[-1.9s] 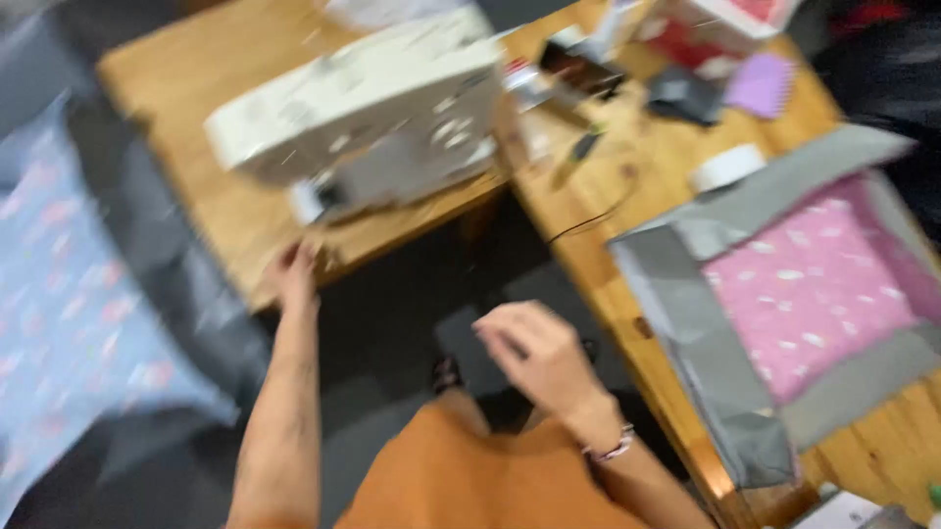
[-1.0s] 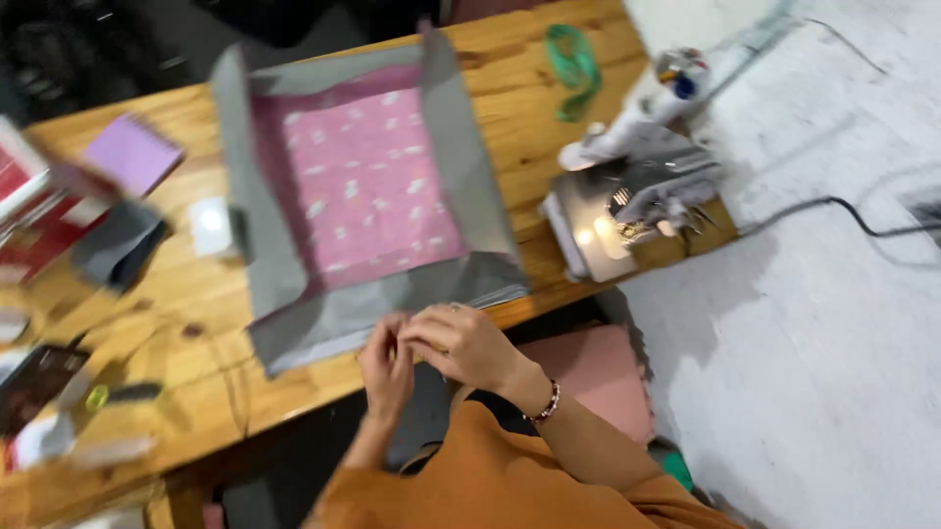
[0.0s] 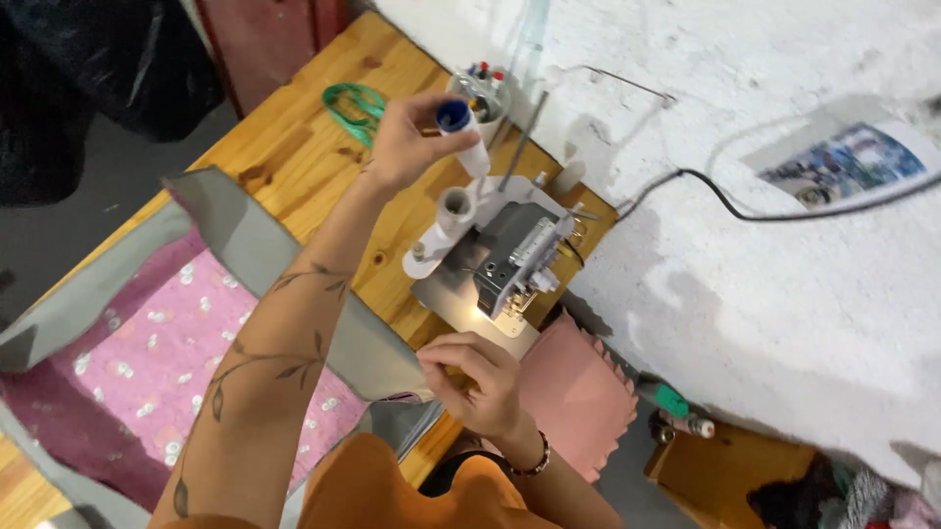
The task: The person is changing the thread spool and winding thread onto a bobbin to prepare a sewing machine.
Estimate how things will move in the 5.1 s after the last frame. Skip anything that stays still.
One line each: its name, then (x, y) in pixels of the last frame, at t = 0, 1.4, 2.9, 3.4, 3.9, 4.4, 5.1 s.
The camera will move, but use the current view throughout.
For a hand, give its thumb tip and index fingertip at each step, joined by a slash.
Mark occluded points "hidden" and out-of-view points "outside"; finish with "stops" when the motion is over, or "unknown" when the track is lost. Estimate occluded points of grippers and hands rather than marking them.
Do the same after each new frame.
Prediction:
white thread cone with blue core: (462, 137) (370, 261) (481, 169) (481, 169) hidden hidden hidden
left hand: (477, 140)/(475, 110) (326, 220)/(352, 229) (371, 157)/(378, 137) (105, 492)/(200, 395) outside outside outside
right hand: (427, 360)/(422, 355) (382, 319)/(403, 294) (420, 329)/(417, 317) (188, 507)/(161, 489) outside outside outside

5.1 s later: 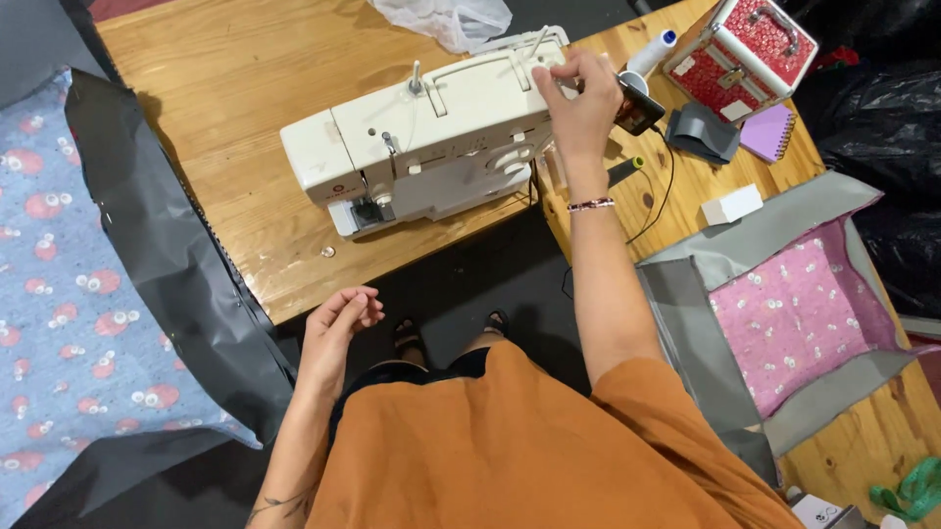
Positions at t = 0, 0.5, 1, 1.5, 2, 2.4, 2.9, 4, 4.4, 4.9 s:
gray thread spool with yellow core: (623, 170) (581, 184) (529, 202) (311, 268) (369, 352) stops
stool with pink ruffled cushion: outside outside outside outside outside outside outside (550, 451) (526, 438) (508, 468)
black smartphone: (637, 107) (616, 98) (643, 268) stops
left hand: (362, 295)/(378, 295) (374, 309)/(388, 309) (399, 304)/(391, 284) (324, 273)/(309, 261) (335, 286)/(294, 274) (488, 411)/(489, 402) (526, 489)/(514, 452) (505, 422)/(479, 405) (485, 409)/(469, 379) (410, 475)/(419, 472)
right hand: (539, 69)/(554, 80) (627, 109)/(655, 95) (547, 209)/(545, 199) (369, 308)/(360, 281) (486, 344)/(484, 329) (549, 464)/(554, 455) outside (547, 507)/(544, 512) (534, 495)/(537, 504) (429, 418)/(422, 414)

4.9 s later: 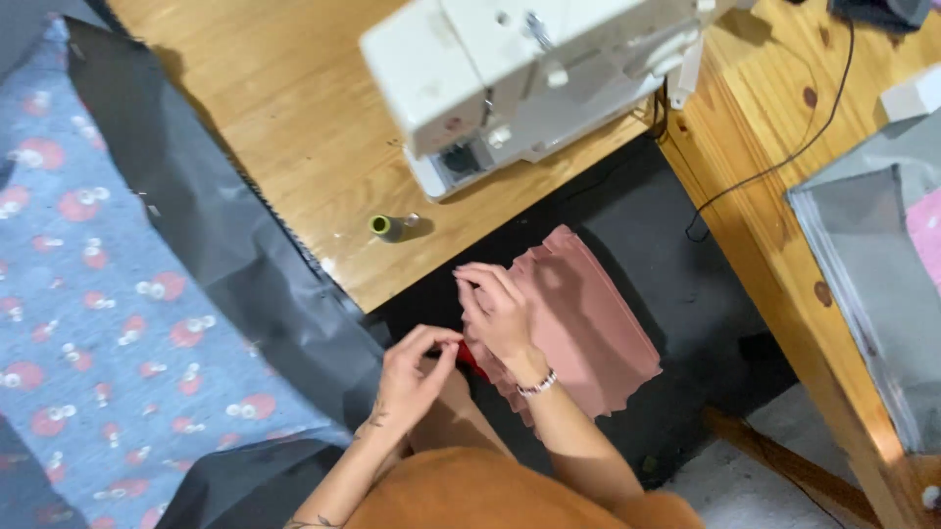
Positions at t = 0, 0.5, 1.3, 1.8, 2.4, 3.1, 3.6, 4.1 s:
gray thread spool with yellow core: (388, 228) (388, 228) (514, 269) (523, 257) (534, 215) (548, 217) (548, 227) (546, 243)
left hand: (451, 345)/(462, 341) (354, 252)/(316, 221) (547, 299)/(544, 267) (553, 290)/(533, 261) (558, 241)/(536, 217) (558, 237)/(544, 221) (560, 248)/(549, 232) (556, 264)/(545, 243)
right hand: (465, 280)/(457, 275) (349, 206)/(347, 204) (573, 278)/(557, 258) (567, 267)/(561, 265) (565, 225)/(562, 226) (566, 229)/(564, 235) (576, 239)/(565, 239) (652, 206)/(636, 197)

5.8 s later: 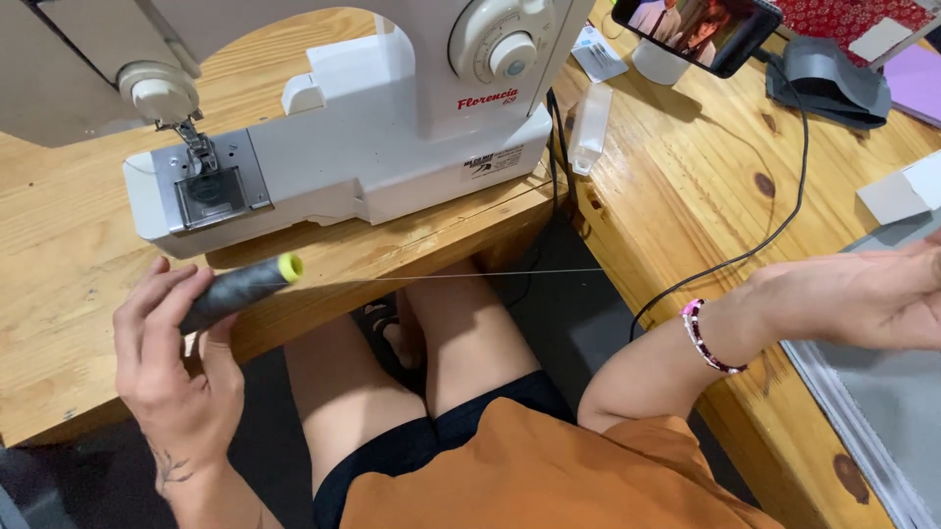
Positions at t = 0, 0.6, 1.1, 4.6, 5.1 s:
gray thread spool with yellow core: (240, 291) (80, 335) (290, 237) (273, 204) (273, 204)
left hand: (210, 309)/(197, 276) (134, 352)/(41, 322) (313, 266)/(274, 234) outside outside
right hand: outside/(919, 267) outside (872, 208)/(841, 202) unknown

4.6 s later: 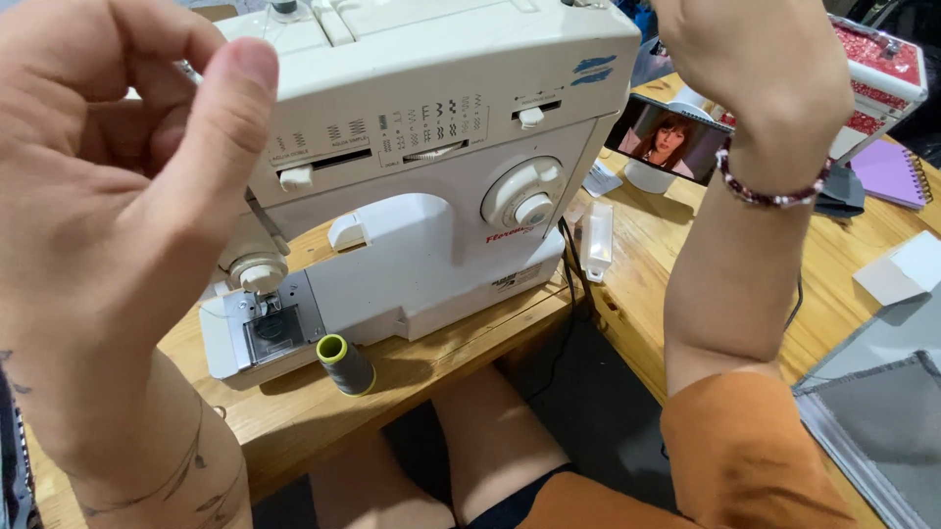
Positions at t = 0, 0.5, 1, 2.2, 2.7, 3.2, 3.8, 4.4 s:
left hand: (269, 103)/(266, 139) (251, 107)/(248, 145) (235, 103)/(242, 142) (173, 99)/(213, 148) (147, 187)/(203, 226) (13, 92)/(85, 112) (25, 10)/(119, 118) (305, 72)/(300, 95)

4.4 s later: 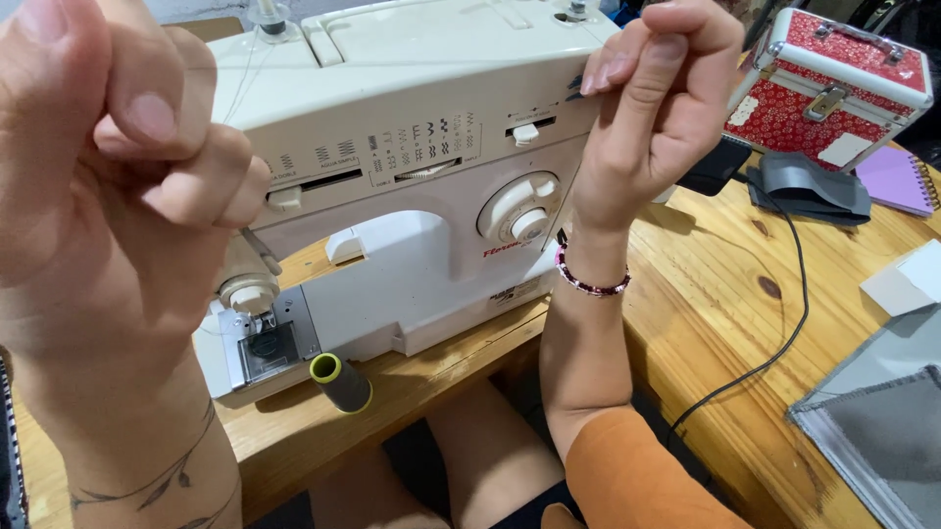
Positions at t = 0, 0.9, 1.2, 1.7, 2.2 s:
left hand: (306, 89)/(301, 111) (406, 156)/(375, 136) (366, 98)/(362, 86) (365, 97)/(358, 77) (107, 409)/(96, 377)
right hand: (668, 37)/(647, 31) outside outside (554, 18)/(542, 11) outside

